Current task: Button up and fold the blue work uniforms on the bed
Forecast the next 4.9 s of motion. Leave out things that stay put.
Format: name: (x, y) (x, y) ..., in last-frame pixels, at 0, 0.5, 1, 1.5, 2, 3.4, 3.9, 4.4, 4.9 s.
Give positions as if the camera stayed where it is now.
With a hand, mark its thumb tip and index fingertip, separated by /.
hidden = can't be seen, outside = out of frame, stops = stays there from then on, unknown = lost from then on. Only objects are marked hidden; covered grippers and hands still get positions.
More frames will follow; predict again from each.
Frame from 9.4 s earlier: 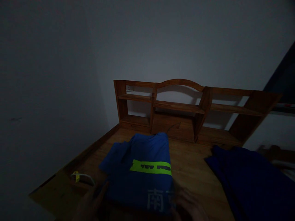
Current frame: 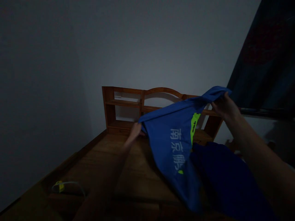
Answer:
blue work jacket with neon green stripes: (177, 138) (175, 147) (143, 176) (141, 170) (144, 162) (144, 169) stops
left hand: (144, 122)/(147, 126) (110, 144)/(109, 129) unknown

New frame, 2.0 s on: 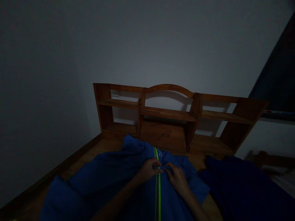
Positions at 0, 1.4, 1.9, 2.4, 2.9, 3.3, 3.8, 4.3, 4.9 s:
blue work jacket with neon green stripes: (141, 183) (139, 195) (139, 194) (139, 193) (139, 193) (139, 193) (140, 192) (141, 182) (143, 181)
left hand: (163, 171)/(161, 166) (160, 177)/(160, 173) (160, 176)/(160, 172) (159, 174)/(159, 172) (158, 172)/(159, 170) (158, 173)/(159, 170) (158, 173)/(159, 169) (158, 172)/(160, 170) (162, 174)/(161, 170)
right hand: (167, 169)/(164, 165) (166, 176)/(162, 172) (166, 175)/(163, 171) (165, 174)/(163, 170) stops

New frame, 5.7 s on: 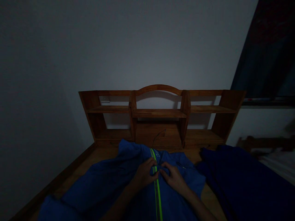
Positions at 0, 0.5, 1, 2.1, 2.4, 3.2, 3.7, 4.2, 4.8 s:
blue work jacket with neon green stripes: (141, 185) (140, 185) (144, 186) (145, 195) (145, 196) (145, 198) (146, 197) (147, 196) (151, 196)
left hand: (157, 172)/(159, 167) (156, 170)/(158, 167) (158, 165)/(159, 161) (156, 169)/(157, 169) (157, 171)/(157, 170) (155, 170)/(157, 168) (156, 168)/(158, 166) (157, 164)/(157, 159) (157, 169)/(158, 164)
right hand: (162, 170)/(160, 169) (162, 170)/(159, 165) (172, 159)/(171, 157) (162, 168)/(162, 165) (161, 170)/(161, 169) (160, 170)/(160, 169) (161, 169)/(157, 165) (171, 160)/(170, 157) (167, 164)/(166, 156)

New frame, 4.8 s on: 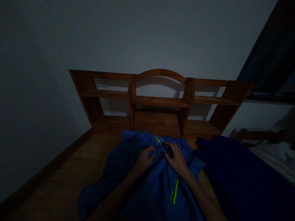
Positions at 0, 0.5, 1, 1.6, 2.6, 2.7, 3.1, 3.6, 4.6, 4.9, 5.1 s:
right hand: (167, 151)/(166, 144) (163, 156)/(159, 151) (164, 154)/(161, 152) (164, 156)/(161, 154) (164, 158)/(161, 156) (164, 158)/(161, 156) (164, 156)/(161, 156) (164, 155)/(161, 154) (168, 152)/(166, 153) (177, 146)/(177, 150) (181, 145)/(180, 148)

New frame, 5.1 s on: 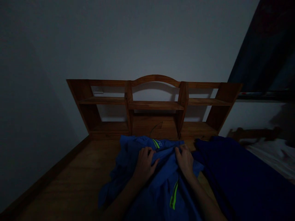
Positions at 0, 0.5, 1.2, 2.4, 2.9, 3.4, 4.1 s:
left hand: (158, 159)/(156, 154) (156, 161)/(155, 158) (158, 163)/(158, 162) (158, 160)/(158, 160) (154, 159)/(155, 157) stops
right hand: (178, 148)/(177, 150) (171, 156)/(165, 146) (163, 159)/(162, 159) (163, 159)/(161, 158) (161, 161)/(159, 159) (161, 159)/(159, 154) (162, 157)/(159, 153)

